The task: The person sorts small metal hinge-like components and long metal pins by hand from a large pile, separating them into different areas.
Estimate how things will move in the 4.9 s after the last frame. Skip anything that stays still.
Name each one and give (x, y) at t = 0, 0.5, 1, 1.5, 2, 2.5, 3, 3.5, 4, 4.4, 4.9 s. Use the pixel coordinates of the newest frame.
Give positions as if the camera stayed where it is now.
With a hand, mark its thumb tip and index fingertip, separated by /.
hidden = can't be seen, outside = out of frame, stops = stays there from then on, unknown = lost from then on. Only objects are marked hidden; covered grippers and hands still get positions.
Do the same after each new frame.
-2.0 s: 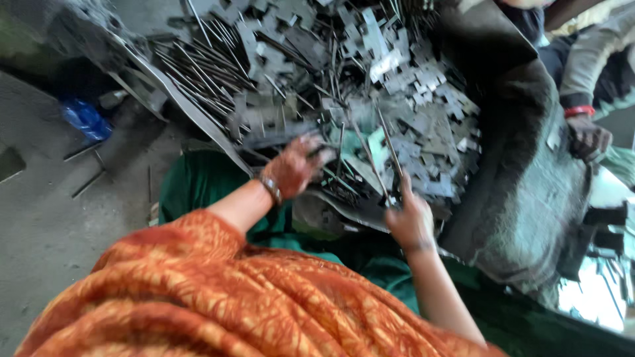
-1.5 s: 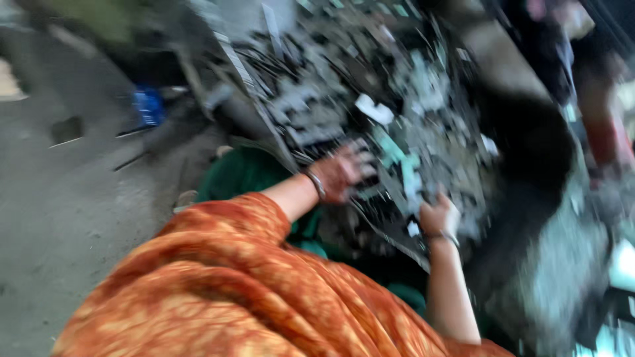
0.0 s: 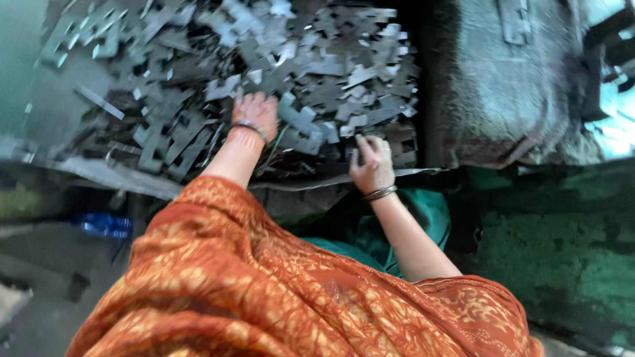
notched metal hinge plate: hidden (250, 74) (210, 134) (250, 148) (284, 159) (400, 119) (504, 116) stops
notched metal hinge plate: hidden hidden hidden hidden hidden hidden hidden (276, 130) (206, 105) (313, 154) (468, 77)
left hand: (269, 113)/(270, 103) (244, 64)/(230, 52) (228, 130)/(232, 118) (265, 147)/(264, 141) (275, 146)/(283, 125) (338, 179)/(333, 146) (303, 178)/(302, 152) (273, 130)/(263, 126) (234, 95)/(230, 89) (305, 122)/(324, 136) (300, 162)/(307, 143)
right hand: (356, 151)/(359, 135) (358, 148)/(365, 133) (349, 141)/(354, 120) (363, 151)/(375, 135) (396, 112)/(396, 105) (415, 133)/(412, 116) (419, 131)/(408, 111) (382, 154)/(367, 125) (407, 135)/(410, 114) (320, 174)/(316, 149) (461, 91)/(471, 53)

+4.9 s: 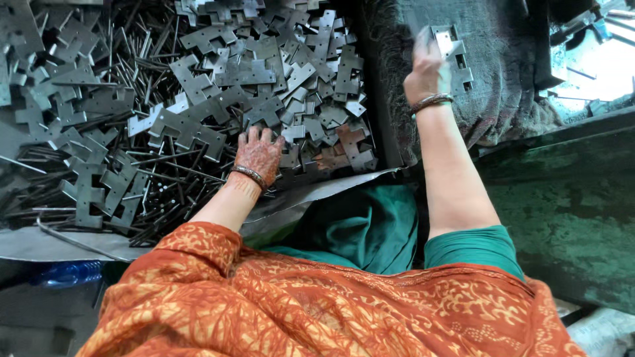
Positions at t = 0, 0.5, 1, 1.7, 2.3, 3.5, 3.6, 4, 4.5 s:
notched metal hinge plate: (425, 48) (436, 74) (436, 74) (436, 74) (436, 74) hidden hidden hidden hidden
notched metal hinge plate: hidden (257, 128) (232, 133) (277, 161) (533, 37) (484, 82) stops
notched metal hinge plate: hidden hidden hidden hidden hidden (353, 146) (353, 144) (330, 143) (292, 123)
hinge plate with pin: hidden hidden hidden hidden hidden (188, 120) (200, 125) (168, 129) (289, 120)
left hand: (275, 162)/(279, 141) (256, 148)/(257, 121) (251, 127)/(249, 122) (271, 135)/(290, 138) (212, 128)/(168, 95) (200, 126)/(194, 117) (208, 136)/(206, 129) (208, 119)/(210, 110) (263, 128)/(254, 123)
right hand: (425, 65)/(428, 23) (329, 149)/(321, 126) (359, 101)/(354, 91) (302, 148)/(296, 115) (516, 72)/(538, 35) (388, 108)/(351, 111) (373, 116)/(347, 111) (328, 136)/(325, 121) (310, 149)/(300, 119)

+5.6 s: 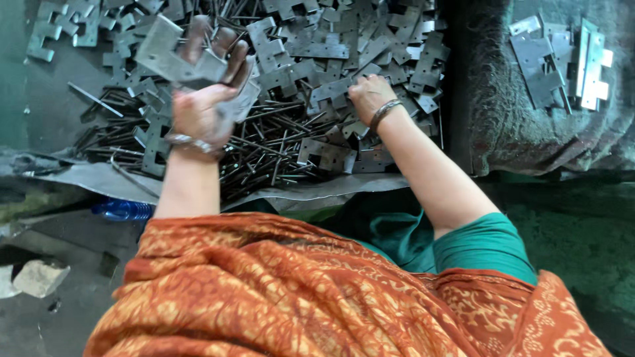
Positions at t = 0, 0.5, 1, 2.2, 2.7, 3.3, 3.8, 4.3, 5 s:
notched metal hinge plate: (193, 67) (302, 124) (223, 106) outside outside stops
notched metal hinge plate: hidden (321, 89) (348, 111) outside outside (629, 93) (629, 93) (629, 93) hidden
notched metal hinge plate: hidden hidden hidden hidden (335, 108) (221, 111) (273, 138) (232, 110) (464, 55)
notched metal hinge plate: hidden hidden hidden hidden hidden hidden (384, 99) (389, 115) (463, 54)
left hand: (235, 92)/(232, 68) (310, 125)/(309, 118) (231, 89)/(234, 81) (321, 165)/(324, 138) (322, 136)/(324, 131) (258, 96)/(261, 92) (291, 135)/(293, 132) (264, 91)/(263, 90) (303, 94)/(287, 69)
right hand: (360, 103)/(358, 96) (333, 111)/(330, 77) (372, 116)/(366, 103) outside (570, 37)/(574, 11) (370, 121)/(359, 110) (411, 92)/(416, 77) (411, 115)/(412, 101) (461, 79)/(467, 66)

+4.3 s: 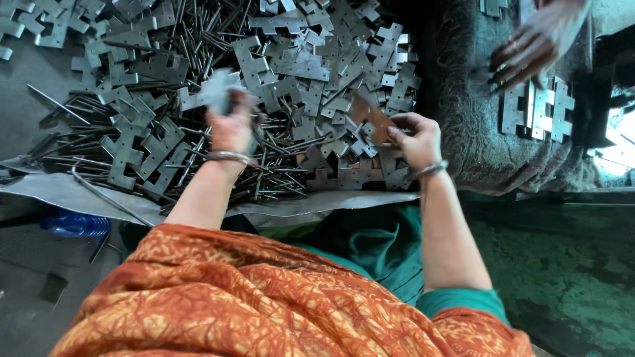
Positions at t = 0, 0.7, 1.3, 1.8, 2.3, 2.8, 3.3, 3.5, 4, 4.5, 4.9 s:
notched metal hinge plate: (228, 99) (440, 68) (493, 83) (493, 83) (493, 83) (493, 83) (493, 83) (493, 83) hidden hidden hidden
notched metal hinge plate: (373, 119) (439, 68) (496, 86) (496, 86) (496, 86) (496, 86) (496, 86) (496, 86) hidden hidden hidden
notched metal hinge plate: hidden hidden (291, 93) (235, 108) (142, 108) (197, 129) (312, 132) (374, 68) (491, 61) stops
notched metal hinge plate: hidden hidden hidden hidden hidden hidden hidden hidden hidden (339, 95) (374, 104)
left hand: (251, 94)/(249, 94) (288, 102)/(273, 79) (273, 110)/(275, 95) (231, 133)/(236, 110) (107, 99)/(115, 101) (183, 102)/(210, 101) (308, 106)/(316, 109) (285, 112)/(269, 80) (282, 108)/(277, 93) (261, 98)/(264, 94) (281, 137)/(285, 134)
right hand: (385, 130)/(386, 117) (429, 99)/(434, 88) (384, 90)/(413, 59) (401, 97)/(394, 76) (299, 125)/(278, 117) (333, 124)/(327, 107) (330, 146)/(329, 118) (392, 113)/(391, 86) (430, 98)/(437, 71) (347, 111)/(339, 99) (385, 109)/(385, 83)

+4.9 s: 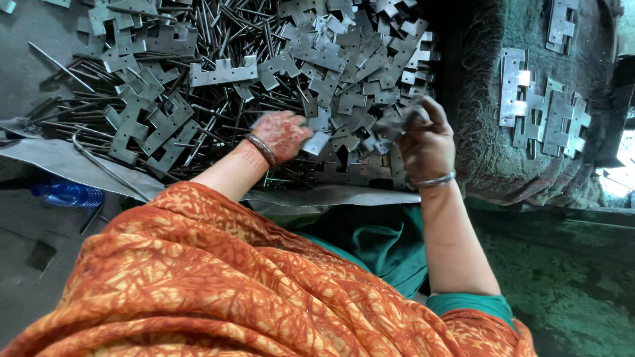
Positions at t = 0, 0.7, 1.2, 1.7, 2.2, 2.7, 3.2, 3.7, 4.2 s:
notched metal hinge plate: (402, 119) (317, 140) (488, 84) (512, 113) (531, 136) hidden hidden hidden hidden
notched metal hinge plate: hidden hidden hidden hidden (274, 82) (185, 89) (130, 80) (292, 123) (420, 94)
left hand: (300, 138)/(304, 136) (316, 114)/(329, 117) (262, 82)/(230, 61) (260, 101)/(260, 96) (206, 79)/(220, 54) (205, 98)/(192, 88) (124, 55)/(139, 50) (306, 136)/(306, 118) (201, 123)/(201, 115)
right hand: (412, 125)/(416, 100) (331, 157)/(328, 123) (481, 109)/(492, 92) (495, 90)/(509, 55) (363, 111)/(345, 86) (347, 106)/(327, 91) (388, 98)/(384, 89) (321, 153)/(308, 119) (431, 118)/(429, 95)

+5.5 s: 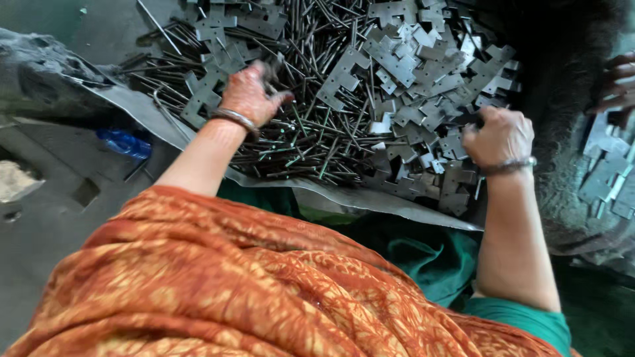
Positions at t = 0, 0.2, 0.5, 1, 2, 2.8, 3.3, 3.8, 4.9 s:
notched metal hinge plate: hidden (423, 129) (401, 132) (352, 138) (586, 119) hidden hidden hidden hidden
hinge plate with pin: hidden (277, 88) (244, 72) (351, 135) (586, 119) hidden hidden hidden hidden
notched metal hinge plate: hidden hidden hidden hidden (299, 71) (253, 73) (319, 149) (535, 77) hidden
left hand: (287, 97)/(267, 75) (288, 90)/(287, 90) (252, 58)/(254, 47) (370, 126)/(379, 137) (304, 73)/(300, 61) (269, 87)/(261, 78) (307, 113)/(333, 121) (203, 90)/(181, 84) (192, 49)/(195, 26)
right hand: (467, 126)/(479, 114) (457, 132)/(460, 115) (417, 123)/(411, 110) (374, 163)/(367, 124) (467, 124)/(475, 93) (458, 102)/(456, 101) (321, 163)/(322, 109) (527, 110)/(560, 71) (389, 119)/(404, 105)

